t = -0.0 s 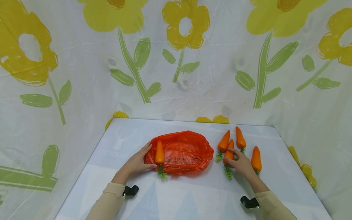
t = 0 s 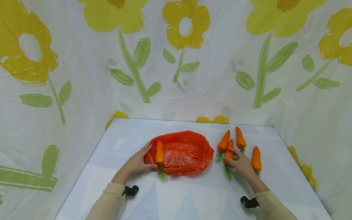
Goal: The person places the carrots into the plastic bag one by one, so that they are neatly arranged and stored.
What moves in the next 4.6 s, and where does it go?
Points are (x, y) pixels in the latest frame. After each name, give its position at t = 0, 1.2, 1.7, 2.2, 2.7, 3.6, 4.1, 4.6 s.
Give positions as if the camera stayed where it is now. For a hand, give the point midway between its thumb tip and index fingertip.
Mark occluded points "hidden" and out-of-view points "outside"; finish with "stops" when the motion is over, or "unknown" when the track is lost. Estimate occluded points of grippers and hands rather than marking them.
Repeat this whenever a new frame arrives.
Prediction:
orange toy carrot: (229, 153) (229, 153) (229, 153) (230, 151) (230, 149) (226, 149) (223, 147) (221, 145)
right hand: (226, 154) (226, 154) (226, 155) (226, 153) (226, 152) (222, 151) (221, 150) (218, 149)

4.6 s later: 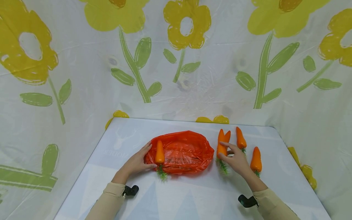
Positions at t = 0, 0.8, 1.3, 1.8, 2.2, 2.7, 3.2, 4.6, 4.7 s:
orange toy carrot: (222, 145) (217, 145) (214, 143) (209, 143) (206, 144) (200, 145) (194, 147) (180, 150) (179, 150)
right hand: (219, 149) (214, 149) (211, 149) (206, 149) (202, 149) (197, 151) (191, 152) (177, 156) (176, 156)

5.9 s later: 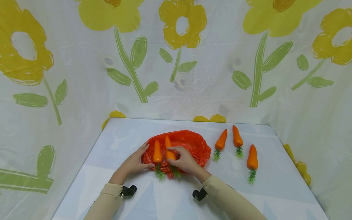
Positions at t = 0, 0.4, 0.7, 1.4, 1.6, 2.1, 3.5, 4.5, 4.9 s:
right hand: (165, 156) (163, 154) (162, 155) (161, 155) (161, 155) (161, 154) (166, 154) (177, 151) (182, 151)

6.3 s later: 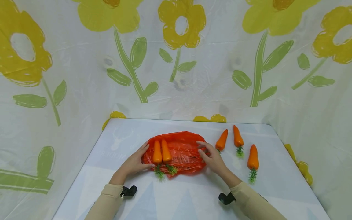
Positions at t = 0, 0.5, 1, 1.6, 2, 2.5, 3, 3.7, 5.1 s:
right hand: (196, 147) (201, 147) (205, 146) (209, 145) (215, 144) (220, 142) (223, 141) (220, 138) (218, 141)

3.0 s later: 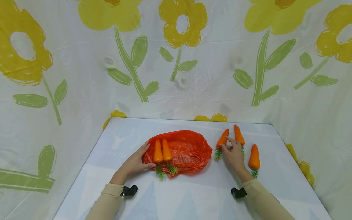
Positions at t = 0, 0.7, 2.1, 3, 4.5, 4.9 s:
right hand: (224, 141) (221, 138) (219, 140) (220, 141) (218, 144) (217, 144)

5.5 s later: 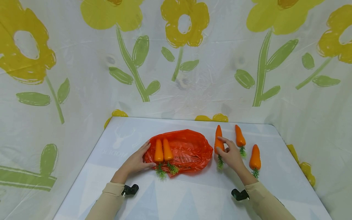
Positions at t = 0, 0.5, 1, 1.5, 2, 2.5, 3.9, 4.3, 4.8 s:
orange toy carrot: (219, 141) (218, 141) (216, 140) (213, 140) (208, 140) (203, 140) (185, 148) (183, 148) (180, 149)
right hand: (217, 143) (216, 143) (214, 143) (211, 144) (206, 144) (201, 145) (183, 152) (180, 152) (177, 152)

